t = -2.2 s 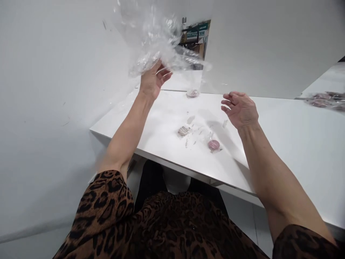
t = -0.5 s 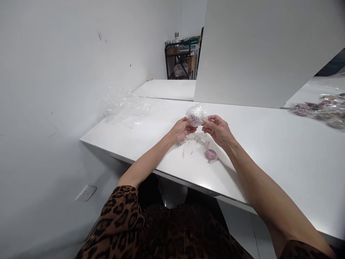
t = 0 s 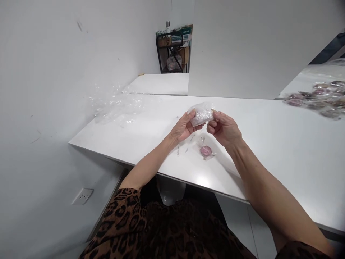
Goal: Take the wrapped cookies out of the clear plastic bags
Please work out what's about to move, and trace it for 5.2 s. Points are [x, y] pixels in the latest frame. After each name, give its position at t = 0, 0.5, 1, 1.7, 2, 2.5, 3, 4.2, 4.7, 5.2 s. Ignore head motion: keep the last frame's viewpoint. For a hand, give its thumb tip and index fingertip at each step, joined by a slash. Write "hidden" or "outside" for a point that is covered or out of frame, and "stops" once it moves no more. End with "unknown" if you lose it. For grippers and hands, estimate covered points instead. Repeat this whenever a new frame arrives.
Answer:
clear plastic cookie bag: [202, 114] [194, 118] [199, 122] [202, 121] [192, 116] [187, 116] [192, 113] [188, 122] [185, 124] [189, 119]
left hand: [198, 109]/[198, 111] [202, 126]/[191, 115] [196, 121]/[193, 121] [193, 120]/[190, 112] [191, 113]/[185, 120] [187, 109]/[183, 117] [193, 118]/[187, 114] [197, 126]/[188, 109] [191, 120]/[187, 115] [187, 113]/[183, 116]
right hand: [211, 111]/[215, 118] [200, 117]/[199, 115] [207, 116]/[203, 117] [211, 114]/[207, 115] [196, 123]/[195, 116] [190, 128]/[198, 115] [201, 118]/[205, 125] [195, 124]/[199, 123] [231, 99]/[234, 107] [191, 127]/[199, 125]

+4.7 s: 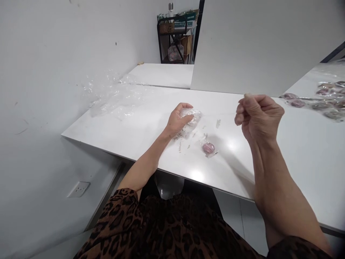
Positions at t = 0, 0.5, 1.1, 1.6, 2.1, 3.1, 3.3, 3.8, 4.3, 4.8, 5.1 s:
clear plastic cookie bag: [191, 119] [195, 113] [190, 123] [230, 100] [197, 114] [177, 122] [181, 126] [200, 133] [225, 137] [219, 158] [227, 154]
left hand: [196, 115]/[192, 109] [193, 107]/[188, 110] [185, 104]/[181, 104] [186, 101]/[185, 102] [191, 104]/[195, 110] [167, 114]/[170, 114] [168, 114]/[173, 111] [164, 122]/[182, 119] [192, 131]/[187, 121] [201, 126]/[195, 125] [189, 111]/[188, 115]
right hand: [244, 93]/[246, 103] [197, 123]/[204, 121] [194, 128]/[201, 123] [232, 100]/[232, 103] [199, 132]/[202, 123] [218, 130]/[218, 123] [221, 146]/[214, 132] [198, 133]/[206, 130] [229, 114]/[233, 101] [203, 137]/[206, 124] [220, 118]/[224, 117]

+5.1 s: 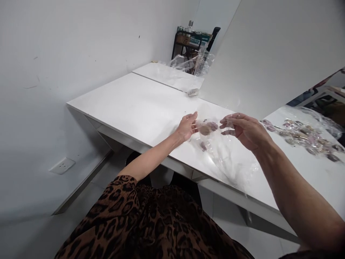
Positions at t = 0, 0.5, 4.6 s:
clear plastic cookie bag: [221, 150] [228, 147] [165, 82]
clear plastic cookie bag: [193, 93] [193, 93] [215, 94]
left hand: [199, 110]/[196, 114] [210, 125]/[209, 126] [205, 103]/[206, 94]
right hand: [225, 119]/[227, 119] [231, 109]/[232, 107] [235, 82]/[230, 92]

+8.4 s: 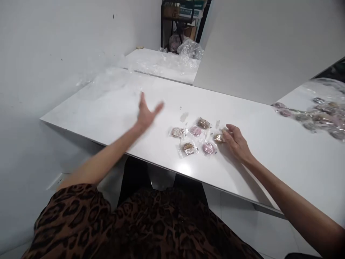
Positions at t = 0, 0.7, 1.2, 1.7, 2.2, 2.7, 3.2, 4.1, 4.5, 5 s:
handful of wrapped cookies: [197, 140] [199, 133] [198, 126] [197, 121] [214, 126] [287, 141] [288, 111] hidden hidden hidden
wrapped brown cookie: [203, 124] [203, 124] [203, 124] [203, 124] [203, 124] [203, 124] [203, 124] [203, 124] [203, 124] [213, 105]
wrapped dark cookie: hidden hidden hidden hidden [204, 133] [214, 142] [216, 139] [292, 116] hidden hidden
right hand: [223, 131]/[223, 125] [208, 132]/[207, 119] [195, 136]/[196, 116] [197, 129]/[200, 112] [222, 128]/[224, 119] [302, 138]/[308, 135] [295, 101]/[307, 102] [293, 114]/[298, 112] [231, 111]/[231, 109] [209, 111]/[209, 110]

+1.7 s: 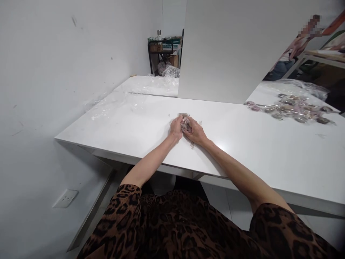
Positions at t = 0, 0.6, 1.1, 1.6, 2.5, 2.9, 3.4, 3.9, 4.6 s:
handful of wrapped cookies: [185, 125] [199, 127] [260, 130] [256, 107] hidden hidden hidden hidden hidden
wrapped brown cookie: [183, 115] [183, 115] [183, 115] [183, 115] [183, 115] [183, 115] [188, 108] [243, 99] hidden
wrapped dark cookie: hidden [189, 132] [199, 138] [200, 135] [257, 110] hidden hidden hidden hidden
left hand: [184, 114]/[183, 117] [195, 127]/[197, 121] [205, 132]/[206, 128] [206, 129]/[206, 126] [211, 126]/[212, 125] [215, 129]/[213, 132] [213, 130]/[211, 134] [212, 130]/[211, 135] [199, 115]/[202, 119]
right hand: [185, 131]/[185, 117] [201, 125]/[203, 119] [263, 124]/[268, 121] [255, 99]/[264, 98] [257, 108]/[259, 106] [209, 112]/[209, 111] [192, 115]/[192, 114] [242, 99]/[247, 96] [166, 104]/[168, 97]

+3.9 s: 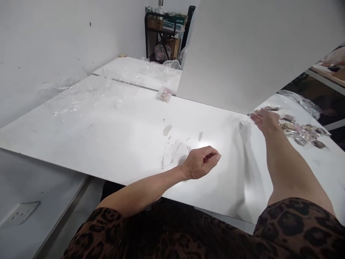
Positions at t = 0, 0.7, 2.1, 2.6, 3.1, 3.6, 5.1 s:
clear plastic cookie bag: [164, 94] [163, 97] [196, 137] [197, 147] [195, 154] [182, 157] [189, 146]
left hand: [219, 157]/[216, 161] [208, 136]/[208, 140] unknown
right hand: [250, 110]/[257, 109] [160, 102]/[163, 93] [206, 132]/[207, 132] [218, 141]/[220, 141] [211, 146]/[206, 144] [208, 169]/[210, 166] [196, 146]/[196, 139]

